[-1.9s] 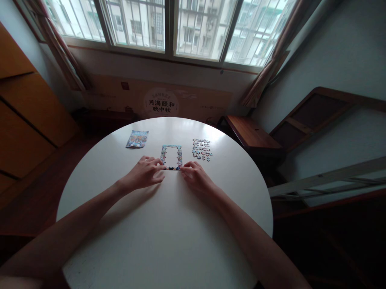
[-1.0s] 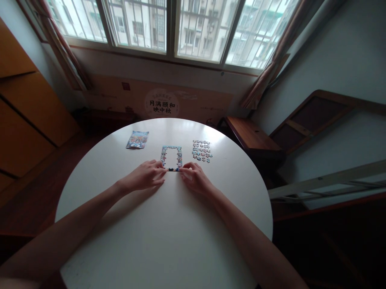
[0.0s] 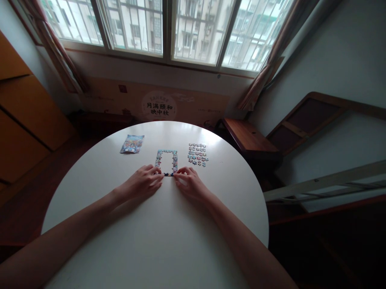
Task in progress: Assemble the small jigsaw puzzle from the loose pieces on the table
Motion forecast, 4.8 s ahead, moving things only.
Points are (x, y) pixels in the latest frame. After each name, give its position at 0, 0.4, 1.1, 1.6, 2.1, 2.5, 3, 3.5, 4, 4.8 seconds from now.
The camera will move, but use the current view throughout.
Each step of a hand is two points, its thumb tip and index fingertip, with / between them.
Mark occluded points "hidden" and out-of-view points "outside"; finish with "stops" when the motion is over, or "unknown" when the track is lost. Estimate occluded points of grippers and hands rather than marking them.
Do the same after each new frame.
left hand: (161, 182)/(163, 180) (161, 181)/(163, 180) (161, 180)/(164, 179) (161, 179)/(164, 178) (161, 179)/(164, 178) (161, 179)/(164, 178) (161, 178)/(164, 177) (161, 176)/(164, 173) stops
right hand: (177, 183)/(172, 177) (177, 182)/(172, 178) (176, 182)/(171, 178) (175, 180)/(170, 176) (175, 180)/(171, 175) (177, 178)/(173, 174) (183, 160)/(182, 157) (195, 145)/(197, 145) (193, 149)/(197, 147) (194, 149)/(196, 146)

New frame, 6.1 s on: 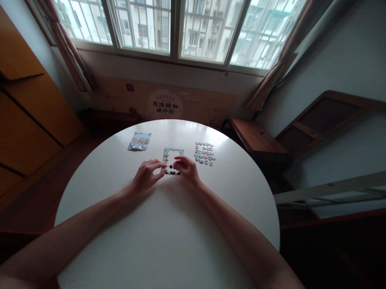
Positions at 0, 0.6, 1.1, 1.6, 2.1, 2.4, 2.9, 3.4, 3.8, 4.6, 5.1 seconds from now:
small jigsaw puzzle piece: (171, 167) (169, 171) (164, 165) (165, 166) (165, 165) (166, 165) (165, 167) (166, 167) (166, 168) (180, 160) (177, 161)
right hand: (174, 165)/(174, 160) (173, 165)/(171, 164) (177, 166)/(172, 165) (172, 170)/(166, 166) (171, 170)/(165, 167) (175, 166)/(169, 164) (172, 169)/(165, 167) (172, 168)/(167, 164) (169, 170)/(166, 169) (182, 160)/(181, 158) (180, 161)/(178, 159)

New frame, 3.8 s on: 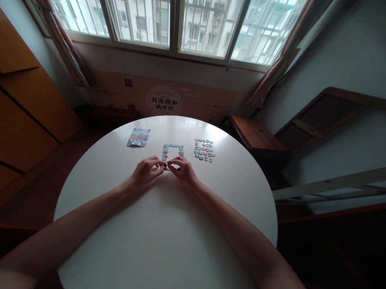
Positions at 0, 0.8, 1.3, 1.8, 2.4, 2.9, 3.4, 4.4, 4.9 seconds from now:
small jigsaw puzzle piece: (166, 165) (179, 157) (176, 157) (174, 161) (168, 163) (176, 161) (176, 164) (181, 158) (181, 156)
left hand: (164, 168)/(166, 166) (164, 167)/(166, 167) (164, 167)/(165, 168) (164, 167)/(165, 168) (165, 165)/(165, 166) (166, 168)/(168, 167) (166, 170)/(168, 171) (169, 178)/(174, 171) (169, 182)/(176, 174)
right hand: (168, 166)/(166, 165) (182, 156)/(181, 154) (180, 157)/(178, 156) (178, 160)/(176, 159) (169, 164)/(168, 161) (179, 161)/(178, 160) (176, 164)/(175, 162) (182, 153)/(183, 155) (182, 156)/(180, 155)

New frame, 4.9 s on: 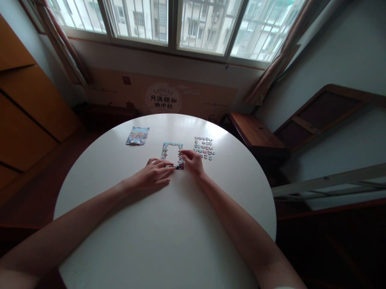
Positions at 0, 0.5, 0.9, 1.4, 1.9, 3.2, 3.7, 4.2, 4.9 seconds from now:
small jigsaw puzzle piece: (180, 154) (177, 159) (175, 163) stops
left hand: (169, 180)/(176, 172) (169, 179)/(176, 170) (168, 179)/(176, 170) (169, 179)/(176, 170) (169, 179)/(176, 171) (164, 166)/(166, 165) (165, 169)/(167, 169) stops
right hand: (182, 154)/(180, 153) (181, 159)/(178, 159) (177, 163)/(175, 164) (179, 161)/(176, 161) (184, 158)/(180, 158) (182, 162)/(174, 166) stops

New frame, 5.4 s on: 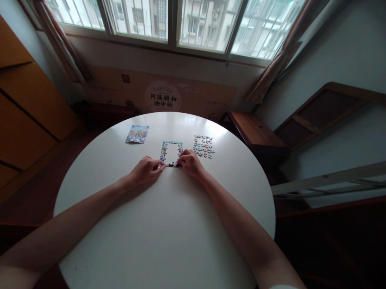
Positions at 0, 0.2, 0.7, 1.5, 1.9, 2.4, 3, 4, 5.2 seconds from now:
left hand: (164, 167)/(165, 168) (165, 167)/(166, 169) (164, 166)/(164, 167) (164, 167)/(165, 167) (165, 166)/(165, 167) (165, 166)/(164, 168) (162, 165)/(162, 168) (159, 161)/(158, 164) (162, 165)/(160, 169)

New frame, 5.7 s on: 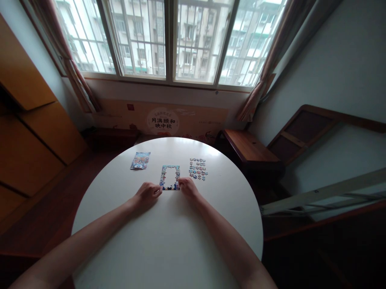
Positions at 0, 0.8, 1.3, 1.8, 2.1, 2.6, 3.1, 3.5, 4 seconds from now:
right hand: (182, 185)/(180, 189) (182, 187)/(179, 191) (181, 188)/(179, 192) (190, 175)/(189, 177) (198, 157)/(199, 156) stops

